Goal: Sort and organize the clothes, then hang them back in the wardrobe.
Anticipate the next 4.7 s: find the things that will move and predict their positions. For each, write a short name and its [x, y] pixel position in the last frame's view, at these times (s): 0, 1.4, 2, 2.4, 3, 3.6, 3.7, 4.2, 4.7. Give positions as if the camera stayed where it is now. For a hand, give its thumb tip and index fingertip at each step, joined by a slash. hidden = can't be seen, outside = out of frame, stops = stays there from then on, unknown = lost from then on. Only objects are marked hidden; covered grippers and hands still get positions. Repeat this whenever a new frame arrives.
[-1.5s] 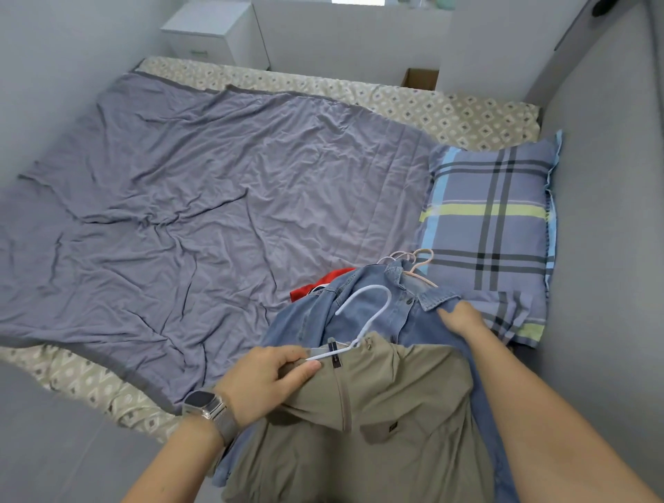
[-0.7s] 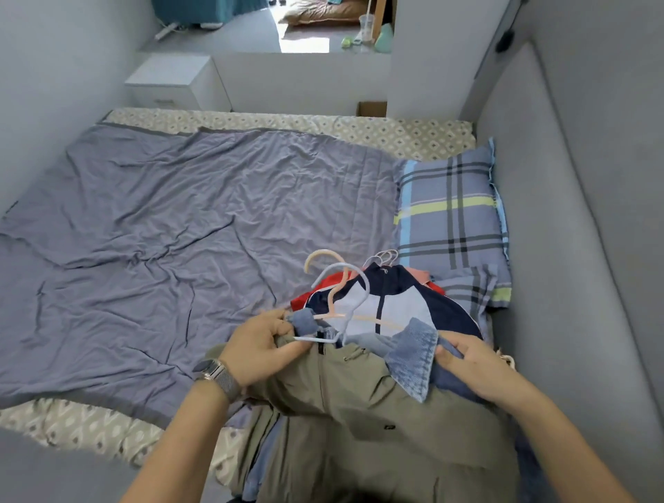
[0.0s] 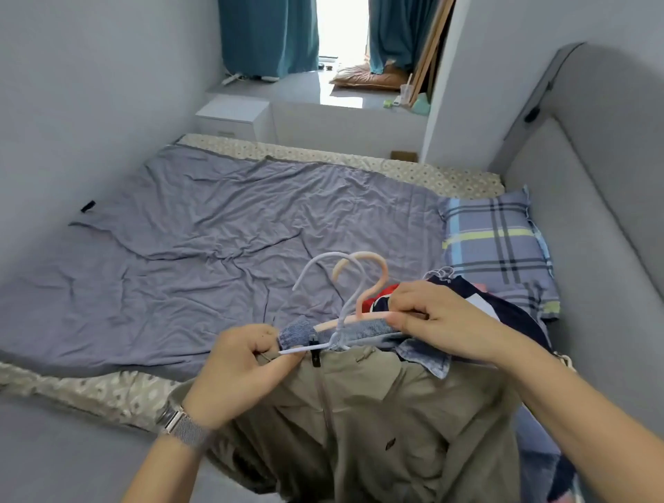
olive jacket on hanger: [363, 425] outside hidden hidden hidden hidden hidden hidden hidden

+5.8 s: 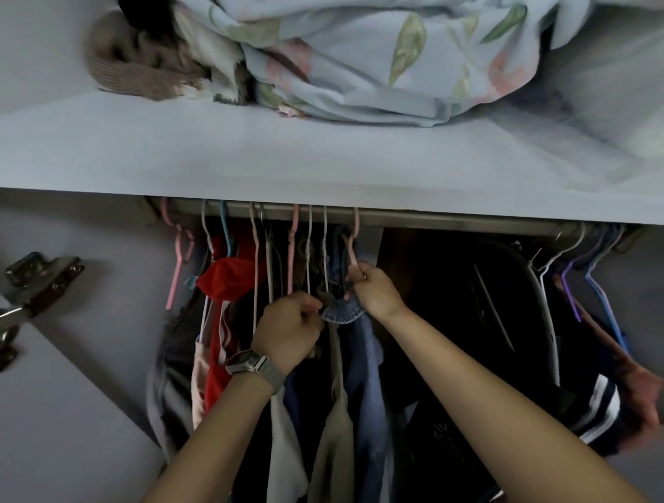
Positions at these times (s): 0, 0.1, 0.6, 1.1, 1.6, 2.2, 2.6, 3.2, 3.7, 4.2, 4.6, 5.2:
blue denim shirt on hanger: [363, 384] [376, 389] [435, 421] stops
left hand: [315, 312]/[325, 306] [322, 313]/[334, 308] [421, 335]/[424, 329] [546, 481]/[549, 464] unknown
right hand: [348, 265]/[343, 281] [355, 272]/[345, 276] [466, 360]/[457, 348] outside unknown

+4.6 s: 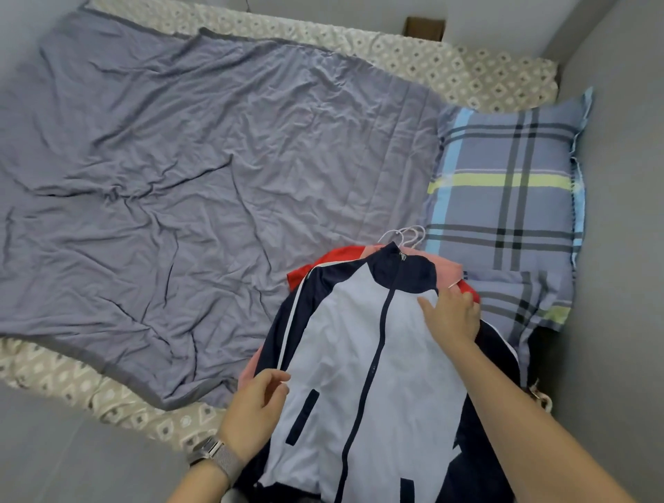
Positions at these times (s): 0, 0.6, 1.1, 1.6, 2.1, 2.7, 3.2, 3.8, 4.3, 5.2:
navy and white track jacket: [379, 384] [362, 416] [365, 416] [355, 408] [339, 426] outside outside hidden hidden hidden
pink shirt on hanger: [441, 270] [441, 270] [384, 294] [368, 295] [298, 326] outside hidden hidden hidden hidden
left hand: [283, 387]/[292, 383] [310, 334]/[313, 313] [321, 347]/[309, 357] [310, 349]/[313, 346] [286, 396]/[275, 376] outside unknown
right hand: [425, 297]/[443, 297] [401, 358]/[435, 376] [417, 313]/[428, 290] [420, 299]/[432, 288] [369, 354]/[375, 371] outside unknown

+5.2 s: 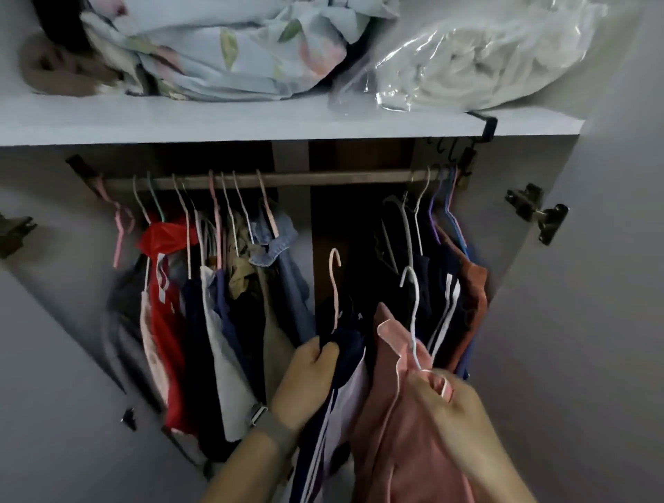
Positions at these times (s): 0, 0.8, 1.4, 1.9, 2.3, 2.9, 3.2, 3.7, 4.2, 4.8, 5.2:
navy and white track jacket: [332, 415] [318, 297] [303, 313] [310, 303] [274, 306] [204, 313] [217, 330] [237, 358] hidden hidden hidden
pink shirt on hanger: [405, 430] [391, 370] [361, 339] [361, 325] [337, 337] [286, 332] [299, 336] [285, 343] [285, 343] hidden hidden
left hand: [334, 340]/[337, 358] [286, 214]/[291, 230] [290, 252]/[291, 255] [216, 251]/[214, 246] [222, 269]/[216, 264] [165, 273]/[164, 269] [182, 281]/[176, 276] [251, 276]/[249, 272] outside unknown
right hand: [407, 372]/[418, 398] [387, 286]/[394, 296] [327, 220]/[336, 235] [300, 233]/[315, 210] [263, 248]/[283, 257] [191, 276]/[205, 262] [207, 273]/[230, 256] [292, 312]/[296, 293] outside unknown

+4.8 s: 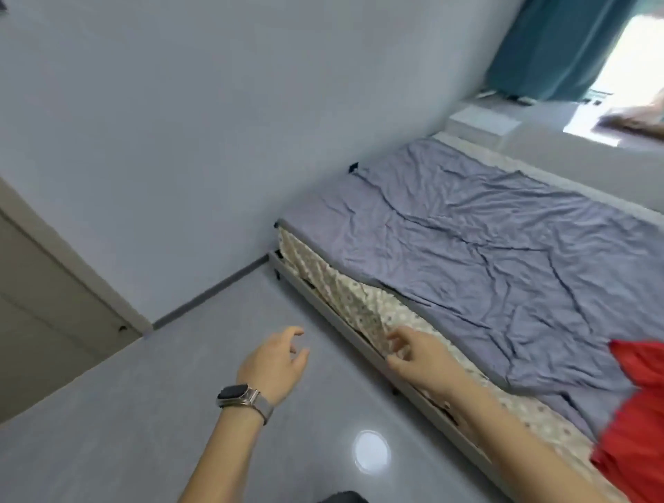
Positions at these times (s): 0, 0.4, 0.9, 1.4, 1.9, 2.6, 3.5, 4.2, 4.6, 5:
red polo shirt on hanger: [635, 425] [635, 425] [635, 425] [635, 425] [635, 425] outside outside outside [599, 350] [496, 466]
left hand: [308, 342]/[305, 324] [461, 329]/[462, 319] outside outside outside outside outside outside [556, 309]/[537, 297] [459, 439]/[441, 414]
right hand: [389, 359]/[386, 342] [595, 396]/[603, 394] outside outside outside outside outside outside [644, 293]/[584, 272] [479, 381]/[440, 376]

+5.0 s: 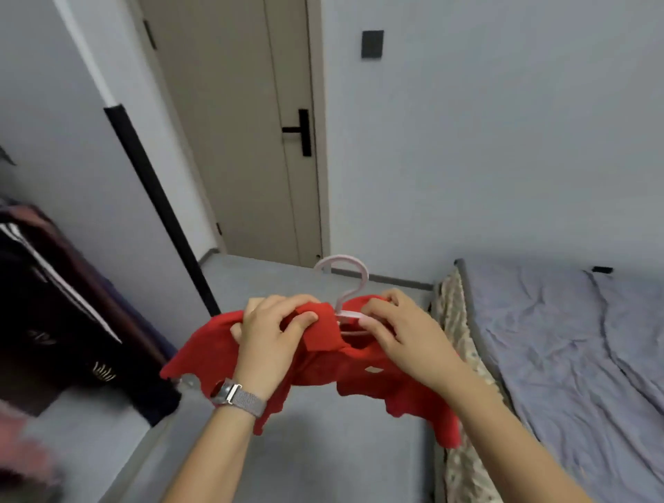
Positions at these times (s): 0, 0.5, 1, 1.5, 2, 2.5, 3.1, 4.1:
red polo shirt on hanger: [327, 363] [275, 373] [168, 401] [86, 349] outside outside outside outside
left hand: [316, 312]/[323, 301] [193, 305]/[195, 289] outside outside outside outside outside outside
right hand: [361, 317]/[359, 316] [283, 273]/[294, 278] [122, 320]/[151, 323] outside outside outside outside outside

